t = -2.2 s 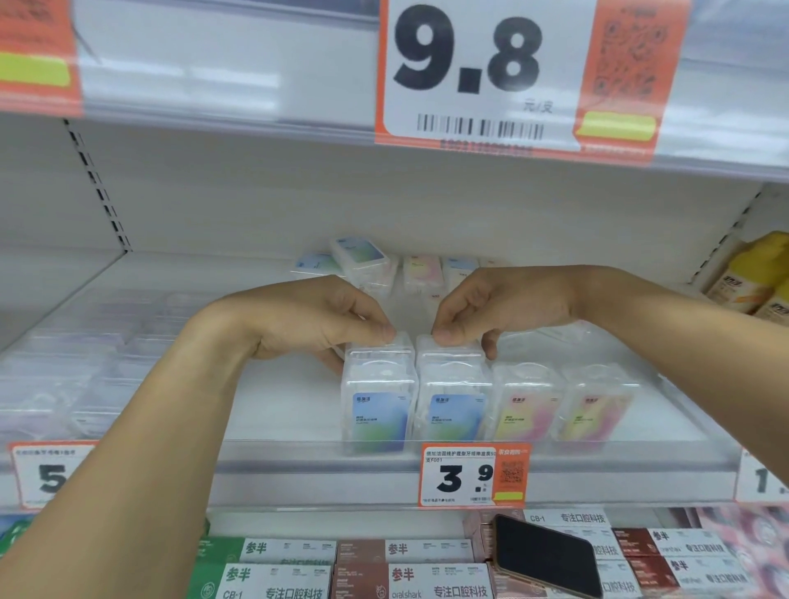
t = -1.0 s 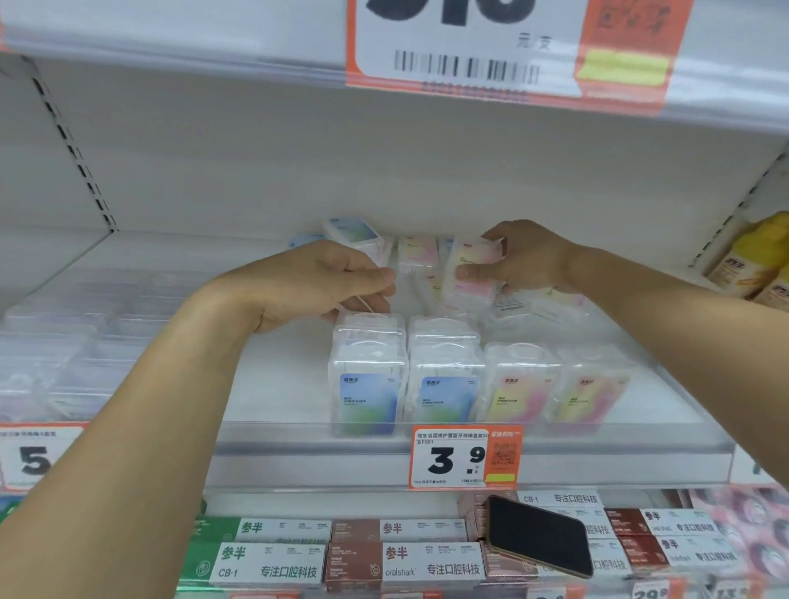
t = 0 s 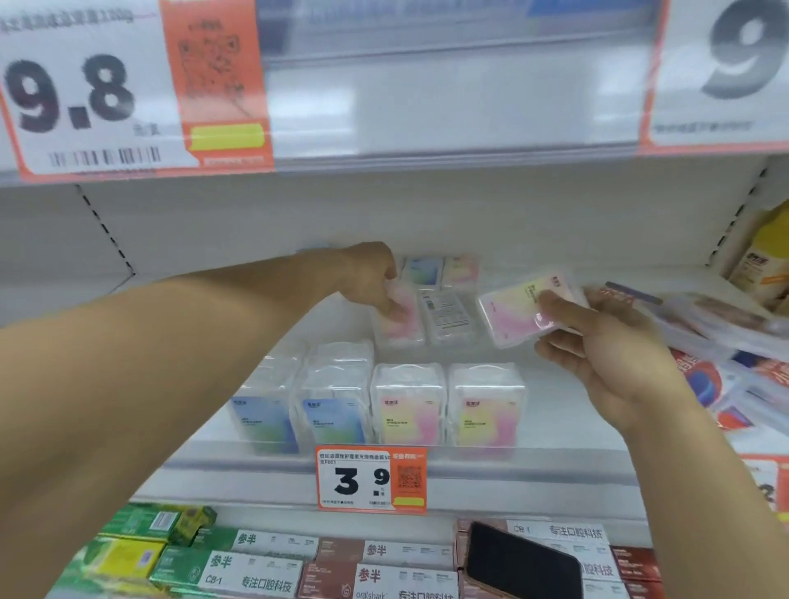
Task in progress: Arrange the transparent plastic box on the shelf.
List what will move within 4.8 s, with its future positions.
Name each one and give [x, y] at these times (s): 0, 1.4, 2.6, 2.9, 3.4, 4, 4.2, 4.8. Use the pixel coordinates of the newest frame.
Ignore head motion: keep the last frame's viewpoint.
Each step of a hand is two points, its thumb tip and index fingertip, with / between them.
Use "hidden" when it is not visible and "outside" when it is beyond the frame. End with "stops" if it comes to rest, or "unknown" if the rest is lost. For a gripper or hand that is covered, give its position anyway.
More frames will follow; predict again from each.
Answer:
clear plastic box with pink label: [530, 309] [486, 349] [480, 357] stops
clear plastic box with pink label: [398, 316] [408, 352] stops
clear plastic box with blue label: [446, 315] [446, 315] [446, 315] [454, 317] [424, 303] [404, 297] [357, 307] [283, 329]
clear plastic box with pink label: [493, 311] [493, 311] [493, 311] [512, 308] [523, 301] [491, 328] stops
left hand: [411, 318]/[390, 285] [436, 337]/[430, 352] [438, 307]/[427, 336] [480, 311]/[466, 286] [430, 279]/[431, 286] [417, 285]/[410, 288] [370, 293]/[365, 293] [275, 309]/[290, 310]
right hand: [544, 296]/[545, 289] [507, 328]/[493, 320] [505, 292]/[490, 318] [519, 303]/[525, 285] [515, 322]/[537, 281] [486, 323]/[498, 307] [479, 295]/[486, 284] [406, 285]/[421, 258]

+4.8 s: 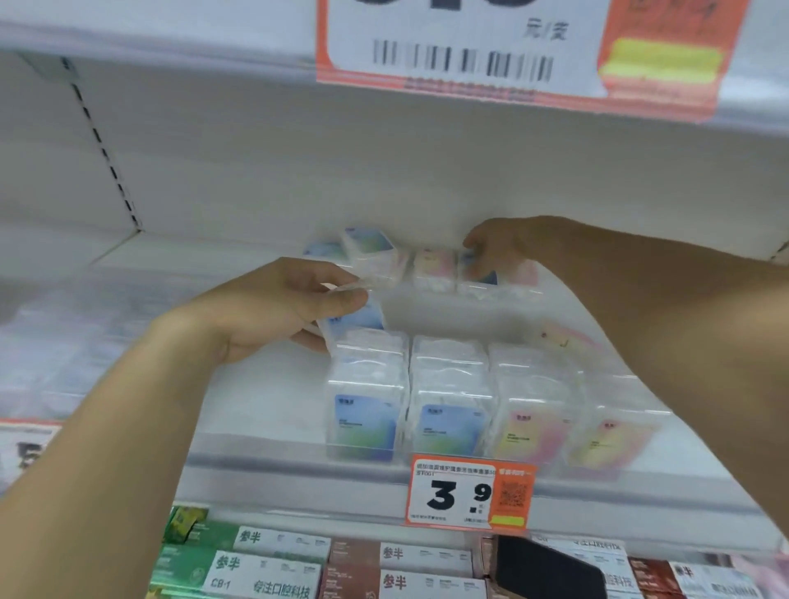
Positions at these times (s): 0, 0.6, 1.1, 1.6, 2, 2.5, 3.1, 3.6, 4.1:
clear plastic box with blue label: [353, 316] [371, 312] [376, 320] [377, 323] [377, 327] [375, 320] stops
clear plastic box with blue label: [478, 272] [458, 298] [450, 322] [448, 327] [449, 332] [447, 326] stops
clear plastic box with blue label: [370, 246] [370, 246] [370, 246] [370, 246] [370, 246] [370, 246] [388, 248] [439, 286] [444, 294]
clear plastic box with blue label: [327, 253] [327, 253] [327, 253] [327, 253] [327, 253] [327, 253] [327, 253] [348, 262] [371, 288]
left hand: [363, 294]/[372, 297] [378, 275]/[376, 289] [367, 290]/[379, 311] [378, 305]/[389, 327] [380, 308]/[381, 321] [370, 284]/[382, 317] [313, 220]/[294, 200] [347, 255]/[318, 233] [374, 257]/[377, 277]
right hand: [463, 281]/[473, 254] [459, 293]/[448, 260] [443, 307]/[440, 317] [443, 322]/[437, 327] [441, 327]/[429, 332] [416, 258]/[424, 267] [399, 272]/[397, 256] [423, 282]/[428, 281] [431, 279]/[422, 296]

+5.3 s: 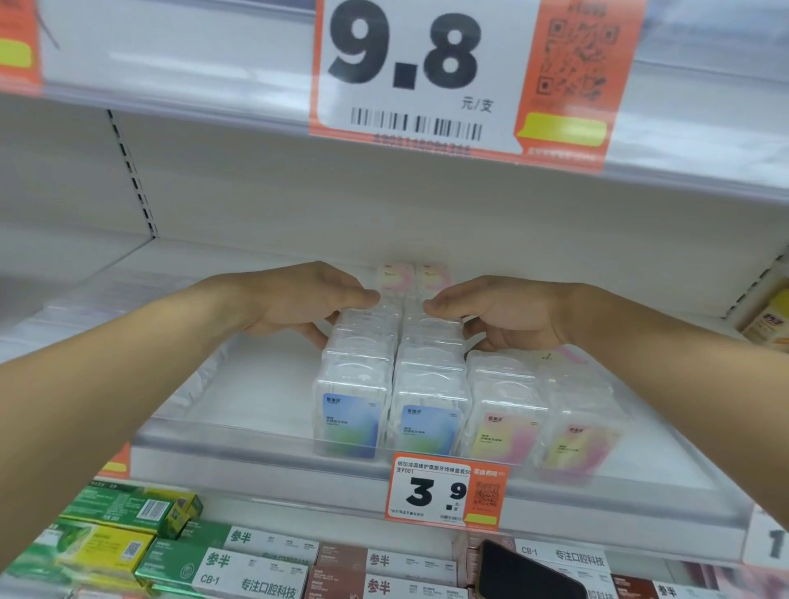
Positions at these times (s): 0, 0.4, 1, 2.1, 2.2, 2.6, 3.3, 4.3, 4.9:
clear plastic box with pink label: [557, 357] [557, 357] [551, 336] [565, 343] [566, 344] [563, 345] [563, 356] stops
clear plastic box with pink label: [394, 277] [394, 277] [393, 281] [493, 328] [495, 332] [495, 335] [491, 346] stops
clear plastic box with pink label: [432, 278] [432, 278] [432, 278] hidden hidden hidden hidden [446, 283] [463, 304]
clear plastic box with pink label: [527, 297] [527, 297] [527, 297] [527, 297] [527, 297] [527, 297] [527, 297] [524, 298] [542, 319]
left hand: [375, 294]/[361, 315] [380, 263]/[378, 290] [405, 275]/[391, 250] [513, 332]/[508, 309] [517, 336]/[510, 314] [529, 315]/[516, 324] [530, 331]/[508, 337] [454, 257]/[429, 262] [464, 310]/[431, 295]
right hand: [422, 313]/[416, 329] [495, 283]/[497, 289] [519, 358]/[528, 340] [573, 317]/[561, 317] [573, 319]/[562, 320] [580, 313]/[555, 328] [570, 333]/[544, 354] [520, 285]/[533, 273] [540, 327]/[564, 291]

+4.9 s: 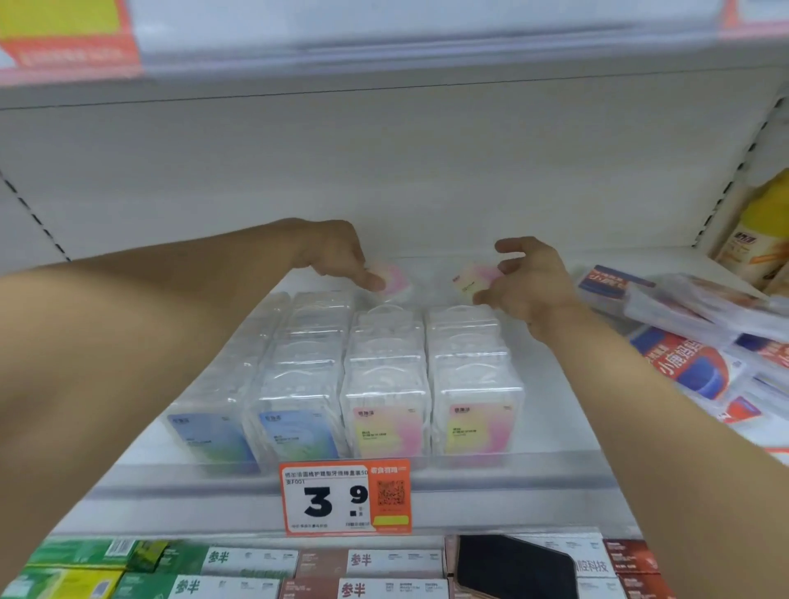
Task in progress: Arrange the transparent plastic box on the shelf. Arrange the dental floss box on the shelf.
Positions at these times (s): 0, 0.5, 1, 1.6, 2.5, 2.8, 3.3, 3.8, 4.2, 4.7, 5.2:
clear plastic box with pink label: [390, 283] [400, 289] [389, 298] stops
clear plastic box with pink label: [476, 284] [490, 271] [496, 307] [460, 303] stops
red and blue dental floss box: [685, 364] [685, 364] [685, 364] [685, 364] [685, 364] [685, 364] [685, 364] [685, 364] [685, 364] [720, 373] [631, 301]
red and blue dental floss box: outside outside outside outside outside outside outside outside outside outside [722, 288]
red and blue dental floss box: [738, 411] [738, 411] [738, 411] [738, 411] [738, 411] [738, 411] [738, 411] [738, 411] [738, 411] [733, 410] [699, 334]
red and blue dental floss box: hidden hidden hidden hidden hidden hidden hidden hidden hidden [713, 311] [618, 260]
red and blue dental floss box: hidden hidden hidden hidden hidden hidden hidden hidden hidden [768, 288] [755, 261]
red and blue dental floss box: [613, 285] [613, 285] [613, 285] [613, 285] [613, 285] [613, 285] [613, 285] [613, 285] [613, 285] [613, 285] [588, 248]
left hand: [387, 289]/[354, 279] [419, 268]/[411, 269] [414, 279]/[408, 285] [417, 289]/[419, 297] [422, 264]/[408, 288] [276, 233]/[287, 232] [220, 345]/[231, 319] [190, 356]/[211, 309] [583, 400]/[568, 333] [786, 432]/[761, 301] [662, 321]/[623, 258]
right hand: [469, 293]/[496, 249] [485, 275]/[486, 253] [485, 252]/[480, 290] [450, 266]/[448, 295] [449, 274]/[437, 300] [502, 263]/[491, 273] [488, 318]/[484, 281] [519, 306]/[501, 285] outside [753, 430]/[775, 327] [731, 339]/[755, 295]

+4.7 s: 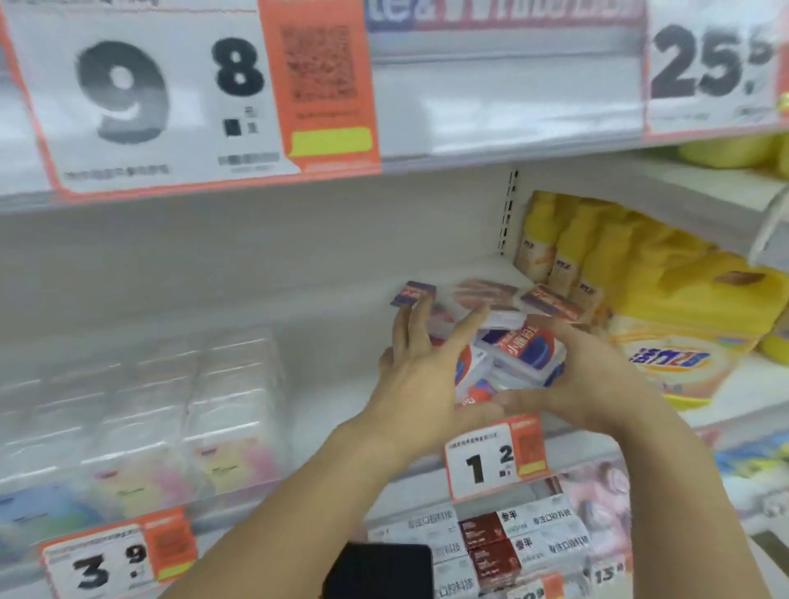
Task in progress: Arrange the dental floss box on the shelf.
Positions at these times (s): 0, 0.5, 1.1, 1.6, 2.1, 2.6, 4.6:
red and blue dental floss box: [462, 366] [414, 312] [393, 321] stops
red and blue dental floss box: [523, 347] [473, 294] [439, 360] [450, 385] [467, 390] stops
red and blue dental floss box: [481, 393] [473, 331] [483, 324] [545, 266] [526, 373] [533, 377] [537, 378]
red and blue dental floss box: [441, 319] [395, 280] [391, 287] [391, 287] [391, 287] [391, 287] [390, 308]
red and blue dental floss box: hidden hidden [469, 308] [469, 308] [469, 308] [469, 308] [504, 318]
red and blue dental floss box: [549, 305] [539, 290] stops
red and blue dental floss box: [485, 294] [479, 272] [473, 278] stops
red and blue dental floss box: [414, 295] [381, 271] [365, 278] stops
left hand: [505, 405]/[483, 304] [438, 326]/[407, 277] [460, 388]/[455, 351] [452, 401]/[448, 344] [466, 400]/[471, 353] [479, 407]/[482, 359] [403, 346]/[385, 286]
right hand: [491, 407]/[516, 319] [490, 333]/[507, 295] [496, 325]/[491, 293] [555, 276]/[572, 262] [536, 371]/[540, 353] [523, 379]/[530, 354] [506, 301]/[527, 289]

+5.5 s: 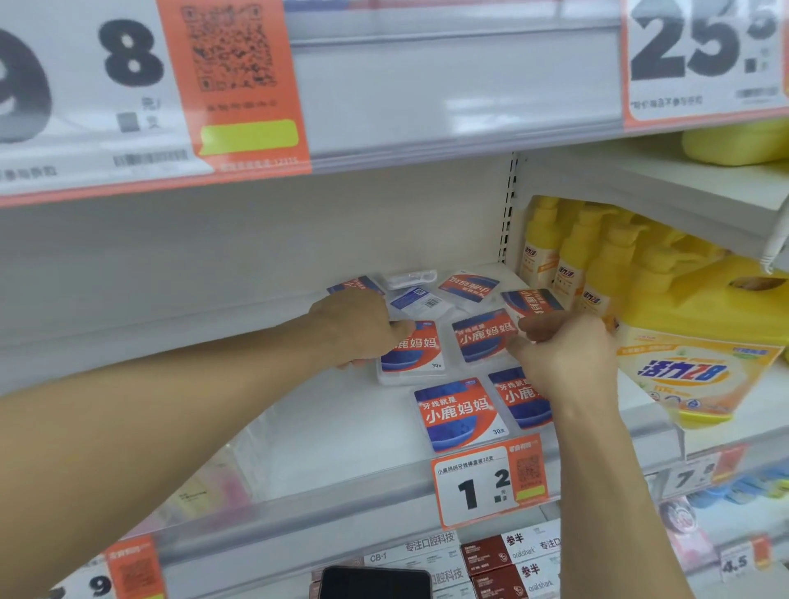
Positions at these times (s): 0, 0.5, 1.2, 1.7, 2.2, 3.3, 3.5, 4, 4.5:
red and blue dental floss box: [366, 336] [366, 336] [366, 336] [359, 320] [420, 300] [449, 392] [452, 393] [458, 398] [456, 400]
red and blue dental floss box: [411, 348] [439, 355] [427, 356] stops
red and blue dental floss box: [533, 304] [533, 304] [522, 302] [521, 284] [558, 329] [533, 368] [536, 369] [535, 379] [535, 379]
left hand: [412, 325]/[381, 316] [437, 355]/[415, 348] [396, 297]/[372, 285] [370, 331]/[338, 310] [434, 285]/[392, 263] [454, 380]/[409, 358] [455, 393]/[429, 342] [461, 404]/[438, 348] [392, 279]/[370, 275]
right hand: [509, 329]/[522, 315] [491, 349]/[495, 324] [526, 292]/[518, 280] [516, 289]/[518, 251] [566, 297]/[616, 295] [553, 347]/[569, 326] [546, 364]/[553, 339] [529, 384]/[554, 355] [467, 264]/[477, 250]

